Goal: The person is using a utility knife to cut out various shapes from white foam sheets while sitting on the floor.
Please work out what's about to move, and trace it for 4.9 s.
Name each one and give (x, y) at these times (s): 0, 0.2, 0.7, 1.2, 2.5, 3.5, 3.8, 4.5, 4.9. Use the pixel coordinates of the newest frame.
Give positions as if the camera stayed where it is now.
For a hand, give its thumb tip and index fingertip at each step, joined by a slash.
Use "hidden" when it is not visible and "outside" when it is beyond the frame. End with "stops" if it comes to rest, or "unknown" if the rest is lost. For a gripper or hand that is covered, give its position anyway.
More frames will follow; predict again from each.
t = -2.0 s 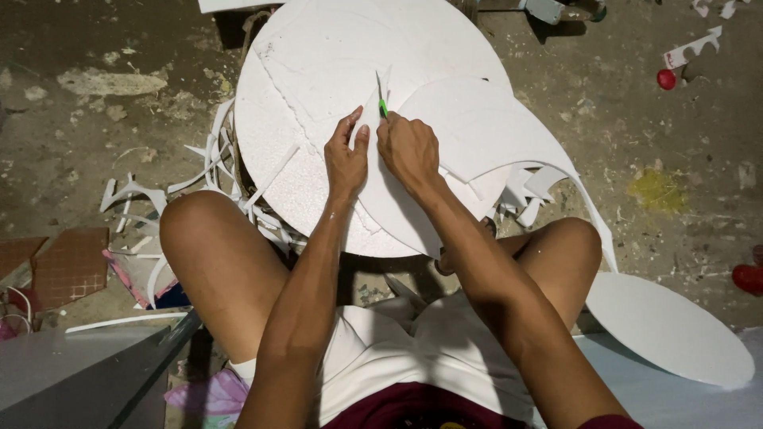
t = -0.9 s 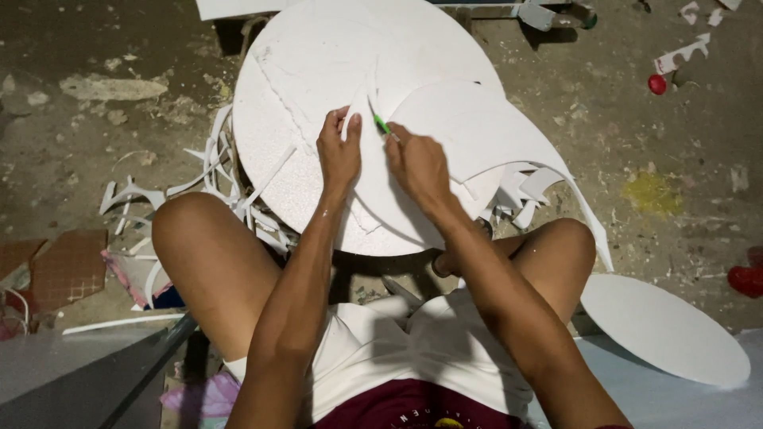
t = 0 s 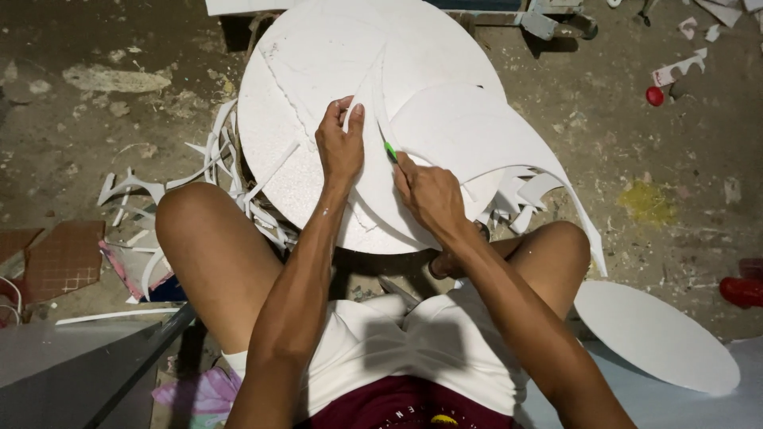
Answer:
green utility knife: (390, 150) (399, 166) (402, 110) (395, 132) (469, 112) (427, 164) (439, 154) (432, 150) (406, 127)
curved horn-shaped white foam piece: (377, 175) (380, 174) (372, 97) (362, 105) (366, 96) (359, 102) (396, 95) (375, 75) (307, 60)
curved white foam strip: (386, 125) (392, 128) (399, 67) (391, 79) (453, 110) stops
left hand: (357, 107)/(354, 100) (366, 105)/(362, 97) (374, 121)/(350, 122) (351, 107)/(350, 110) (355, 118)/(347, 105) (346, 112)/(335, 97) (377, 145)/(371, 134) (354, 131)/(349, 115) (349, 124)/(331, 115)
right hand: (401, 171)/(400, 157) (409, 186)/(409, 173) (405, 130)/(405, 116) (401, 153)/(401, 135) (459, 122)/(456, 118) (404, 168)/(405, 162) (413, 160)/(415, 155) (414, 159)/(411, 151) (410, 149)/(408, 129)

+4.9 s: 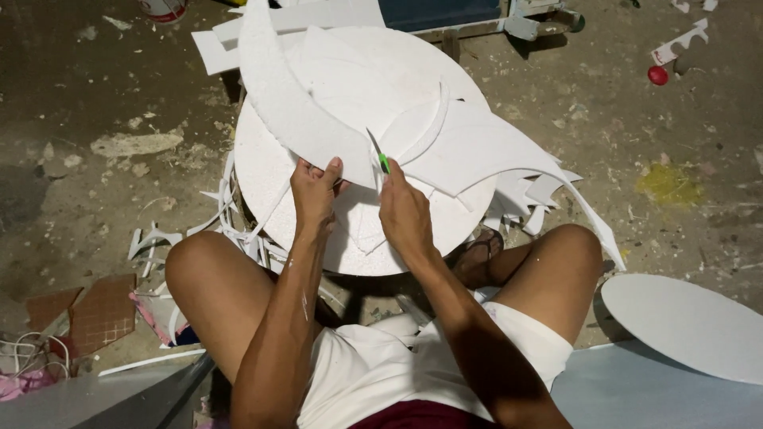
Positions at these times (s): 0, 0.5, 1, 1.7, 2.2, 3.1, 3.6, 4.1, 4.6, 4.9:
green utility knife: (383, 160) (371, 149) (365, 193) (446, 190) (538, 200) (507, 180) (467, 169) (450, 175) (431, 138) (371, 111)
curved horn-shaped white foam piece: (288, 110) (292, 111) (274, 106) (391, 114) (523, 125) hidden hidden hidden hidden hidden
curved white foam strip: (430, 133) (430, 133) (430, 133) (430, 133) (424, 138) (341, 104) (47, 205) hidden hidden hidden
large white foam sheet with a thin tail: (477, 145) (477, 145) (477, 145) (477, 145) (477, 145) (439, 110) (401, 134) (370, 155) (382, 161) (363, 162)
left hand: (335, 161)/(319, 154) (334, 163)/(321, 157) (320, 154)/(305, 148) (389, 173)/(387, 174) (408, 168)/(372, 131) (368, 166)/(345, 165) (167, 192)/(128, 237) (318, 166)/(294, 151) (347, 155)/(329, 136) (345, 163)/(327, 143)
right hand: (388, 181)/(387, 160) (376, 163)/(378, 150) (368, 213)/(371, 198) (434, 193)/(436, 185) (527, 206)/(529, 205) (498, 176)/(497, 181) (449, 178)/(450, 167) (434, 184)/(439, 178) (434, 160)/(428, 140) (373, 130)/(375, 125)

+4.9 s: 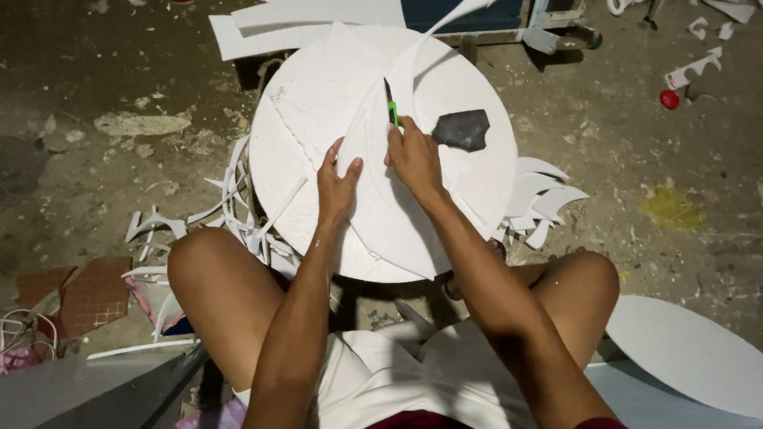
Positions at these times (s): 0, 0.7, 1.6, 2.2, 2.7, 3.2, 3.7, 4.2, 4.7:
green utility knife: (392, 111) (378, 109) (372, 139) (375, 165) (395, 140) (379, 129) (384, 155) (416, 189) (439, 206)
large white foam sheet with a thin tail: (380, 161) (377, 165) (382, 143) (385, 157) (401, 119) (386, 121) (385, 132) (390, 138) (393, 131)
left hand: (360, 160)/(342, 139) (363, 160)/(348, 140) (362, 160)/(346, 139) (358, 158)/(344, 139) (378, 151)/(355, 143) (356, 161)/(347, 159) (353, 161)/(346, 158) (352, 161)/(347, 157) (350, 153)/(344, 149)
right hand: (393, 130)/(393, 125) (382, 125)/(383, 142) (378, 153)/(380, 173) (377, 181)/(387, 194) (390, 158)/(394, 152) (390, 148)/(390, 138) (392, 174)/(394, 160) (435, 201)/(428, 192) (460, 221)/(452, 210)

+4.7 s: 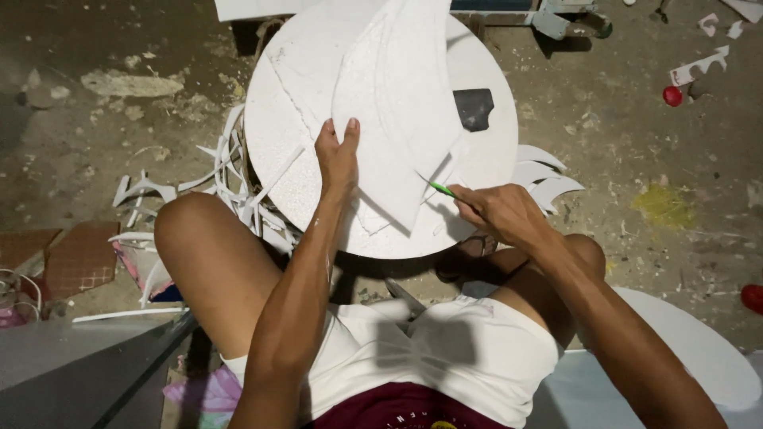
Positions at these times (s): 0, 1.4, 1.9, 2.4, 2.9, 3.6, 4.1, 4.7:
green utility knife: (441, 188) (452, 46) (532, 57) (468, 168) (460, 164) (372, 77) (364, 79) (368, 84)
large white foam sheet with a thin tail: (399, 107) (423, 74) (474, 126) (446, 112) stops
curved horn-shaped white foam piece: hidden (361, 147) (380, 142) (411, 113) (385, 167) (390, 175) stops
left hand: (352, 129)/(346, 124) (347, 150)/(349, 141) (365, 159)/(354, 136) (342, 119)/(321, 129) (361, 121)/(327, 126) (370, 136)/(341, 135) stops
right hand: (462, 205)/(455, 194) (445, 57)/(433, 65) (518, 60)/(515, 48) (455, 176)/(452, 169) (457, 175)/(457, 162) (382, 96)/(381, 78) (377, 96)/(373, 80) (388, 102)/(380, 89)

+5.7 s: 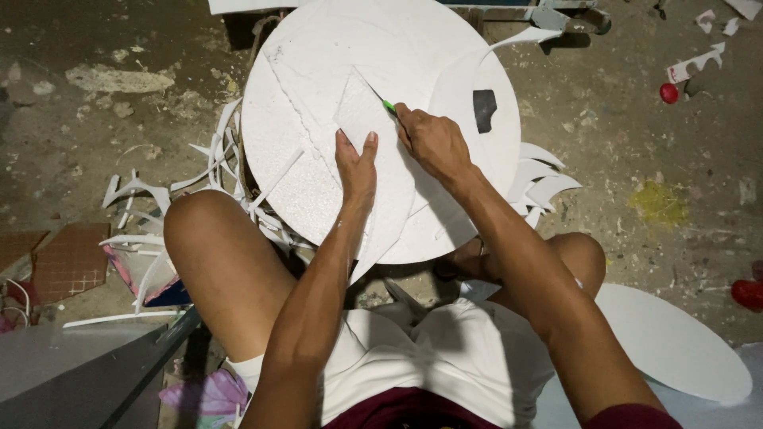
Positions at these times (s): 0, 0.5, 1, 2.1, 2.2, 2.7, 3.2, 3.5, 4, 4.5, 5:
green utility knife: (387, 106) (398, 125) (407, 145) (419, 137) (413, 130) (412, 148) (411, 177) (408, 199) (406, 212) (460, 234) (478, 102)
curved horn-shaped white foam piece: (391, 176) (391, 178) (390, 172) (389, 125) (379, 119) (372, 117) (363, 112) (352, 112) (323, 92) (307, 73) (379, 98)
long thin white foam strip: hidden hidden hidden hidden hidden hidden hidden hidden (378, 103) (368, 90) (456, 94)
left hand: (372, 135)/(338, 134) (374, 131)/(339, 130) (372, 134)/(337, 133) (385, 140)/(373, 138) (383, 140)/(370, 135) (376, 141)/(374, 142) (369, 141)/(367, 140) (367, 138)/(360, 137) (346, 119)/(333, 118) (331, 99)/(314, 98) (374, 128)/(375, 128)
right hand: (405, 125)/(400, 113) (409, 144)/(408, 131) (414, 163)/(415, 152) (425, 155)/(426, 141) (419, 148)/(420, 133) (418, 167)/(419, 157) (414, 196)/(417, 185) (410, 218)/(414, 205) (407, 231)/(412, 219) (465, 245)/(463, 239) (470, 111)/(463, 121)

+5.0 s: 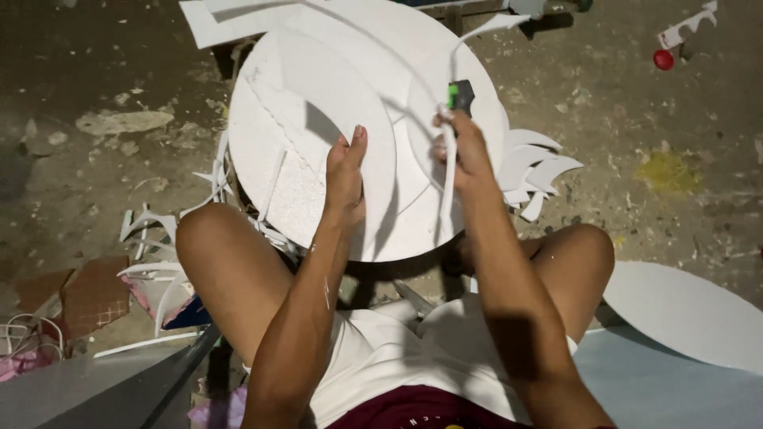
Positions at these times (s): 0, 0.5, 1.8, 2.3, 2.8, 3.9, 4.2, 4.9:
green utility knife: (452, 97) (382, 170) (357, 184) (359, 234) (475, 130) (451, 150) (493, 135) (454, 151)
curved horn-shaped white foam piece: (355, 105) (250, 89) (227, 85) (210, 93) (341, 109) (366, 158) (352, 136) (392, 159)
long thin white foam strip: (426, 92) (448, 105) stops
left hand: (353, 135)/(357, 134) (295, 121)/(302, 130) (280, 115)/(289, 129) (260, 112)/(245, 115) (346, 124)/(342, 150) (370, 202)/(365, 157) (341, 136)/(343, 107) (367, 153)/(370, 142)
right hand: (445, 106)/(440, 117) (391, 191)/(385, 165) (363, 203)/(365, 191) (368, 242)/(367, 272) (469, 131)/(469, 129) (443, 155)/(435, 159) (500, 131)/(487, 132) (452, 133)/(435, 142)

